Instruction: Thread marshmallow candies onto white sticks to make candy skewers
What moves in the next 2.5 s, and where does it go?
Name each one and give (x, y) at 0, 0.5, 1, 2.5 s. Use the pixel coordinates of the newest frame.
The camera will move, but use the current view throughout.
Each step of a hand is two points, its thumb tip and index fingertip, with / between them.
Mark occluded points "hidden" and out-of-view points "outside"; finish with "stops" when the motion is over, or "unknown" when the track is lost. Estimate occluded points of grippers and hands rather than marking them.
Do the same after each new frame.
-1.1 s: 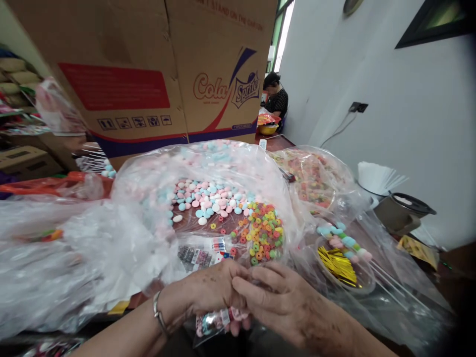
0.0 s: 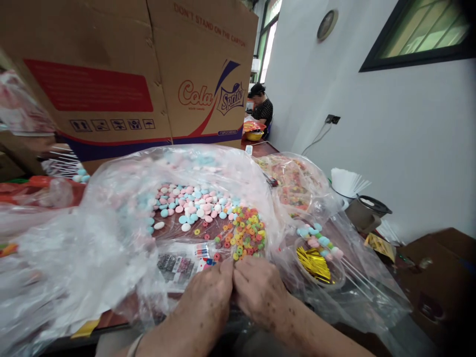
wrapped pink marshmallow skewer: (210, 293) (219, 260) (212, 263) hidden
left hand: (236, 288)/(238, 285) (215, 237)/(226, 264) (194, 226)/(215, 259) (91, 343)/(100, 322)
right hand: (232, 280)/(233, 292) (233, 251)/(226, 264) (219, 275)/(214, 288) (212, 254)/(208, 260)

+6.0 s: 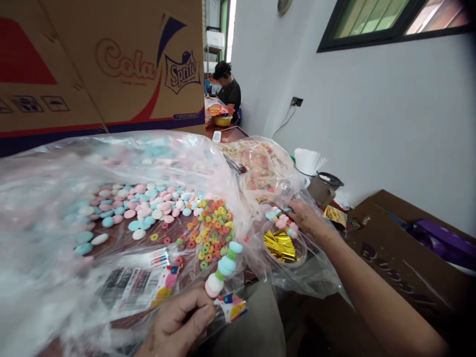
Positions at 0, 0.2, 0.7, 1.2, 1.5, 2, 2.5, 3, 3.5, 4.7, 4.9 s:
blue, green and pink candy skewer: (225, 270) (220, 276) (204, 299) (195, 298) (192, 294) (187, 291) (168, 258) (196, 235) (202, 264) (197, 289) (198, 282)
clear printed candy wrapper: (227, 308) (223, 314) (205, 338) (200, 338) (201, 334) (200, 324) (187, 290) (170, 284) (153, 300) (150, 303) (149, 297)
small blue marshmallow: hidden (299, 211) (224, 270) (210, 272) (202, 272) (189, 272) hidden hidden hidden hidden hidden
left hand: (214, 302)/(205, 332) (205, 312)/(202, 333) (181, 340)/outside (175, 340)/outside (176, 338)/(182, 351) (177, 327)/(185, 332) (161, 302)/(169, 311) (143, 301)/(146, 312) (122, 312)/(123, 332) (130, 305)/(125, 321) (127, 298)/(123, 314)
right hand: (286, 202)/(288, 201) (292, 212)/(291, 213) (226, 277)/(218, 272) (213, 279)/(203, 271) (208, 280)/(193, 272) (199, 280)/(177, 267) (179, 303)/(171, 289) (202, 278)/(191, 273) (233, 263)/(214, 264) (234, 279)/(221, 281) (235, 279)/(218, 281)

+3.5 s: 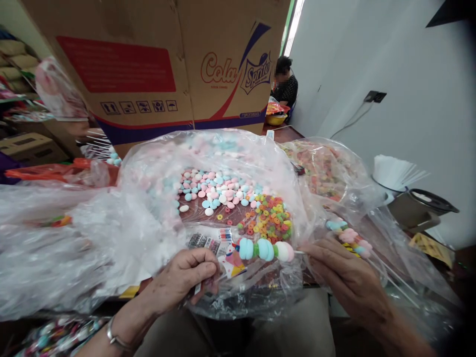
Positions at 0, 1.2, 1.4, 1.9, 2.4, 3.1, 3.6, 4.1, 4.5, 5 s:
blue, green and pink candy skewer: (266, 250) (261, 269) (260, 264) (256, 270) (253, 268) (248, 258) (247, 264) (247, 260) (249, 264) (248, 269)
clear printed candy wrapper: (222, 266) (218, 267) (217, 262) (218, 267) (216, 259) (217, 254) (214, 257) (211, 258) (215, 264) (209, 270)
left hand: (219, 264)/(214, 279) (220, 261)/(212, 272) (215, 255)/(209, 267) (220, 260)/(210, 271) (217, 250)/(212, 259) (218, 245)/(210, 252) (217, 247)/(211, 255) (215, 249)/(209, 255) (220, 275)/(217, 262) (227, 276)/(226, 273)
right hand: (312, 257)/(291, 251) (310, 272)/(295, 269) (306, 273)/(289, 269) (301, 272)/(290, 281) (298, 270)/(288, 283) (296, 269)/(279, 271) (295, 273)/(280, 279) (294, 267)/(277, 264) (296, 269)/(278, 269) (298, 273)/(281, 272)

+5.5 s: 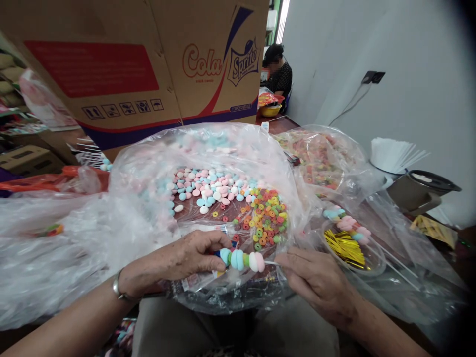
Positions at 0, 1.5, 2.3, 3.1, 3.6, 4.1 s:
blue, green and pink candy skewer: (241, 260) (247, 221) (262, 250) (256, 260) (251, 267) (247, 279)
clear printed candy wrapper: (206, 272) (235, 260) (213, 257) (210, 266) (209, 267) (207, 272)
left hand: (230, 268)/(233, 259) (237, 266)/(227, 277) (214, 258)/(202, 268) (211, 273)/(200, 278) (214, 269)/(201, 274) (211, 272)/(200, 274)
right hand: (290, 267)/(275, 271) (250, 256)/(254, 272) (294, 265)/(284, 271) (296, 262)/(285, 271) (295, 270)/(285, 271) (291, 274)/(283, 277)

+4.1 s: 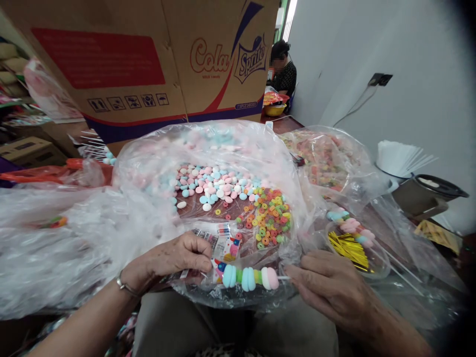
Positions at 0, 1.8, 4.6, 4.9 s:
blue, green and pink candy skewer: (251, 278) (247, 266) (228, 244) (227, 247)
clear printed candy wrapper: (210, 270) (218, 265) (208, 231) (207, 233)
left hand: (215, 269)/(203, 271) (231, 279)/(230, 274) (217, 205)/(213, 209) (213, 211)/(214, 217)
right hand: (296, 274)/(287, 277) (289, 264)/(280, 272) (260, 272)/(253, 285) (267, 273)/(256, 270)

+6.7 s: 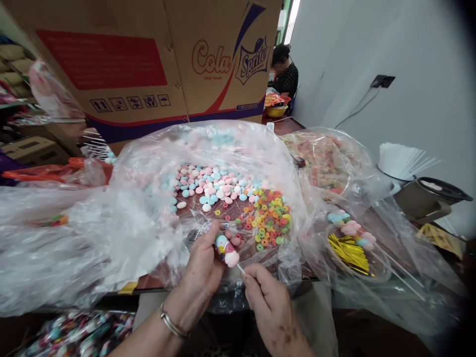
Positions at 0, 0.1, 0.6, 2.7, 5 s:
blue, green and pink candy skewer: (225, 249) (225, 249) (223, 249) (215, 238) hidden
left hand: (218, 221)/(222, 226) (218, 222)/(220, 226) (214, 221)/(217, 226) (231, 222)/(225, 232) (239, 290)/(261, 295)
right hand: (246, 275)/(241, 290) (247, 275)/(242, 290) (254, 276)/(244, 278) (250, 276)/(243, 286) (250, 304)/(256, 318)

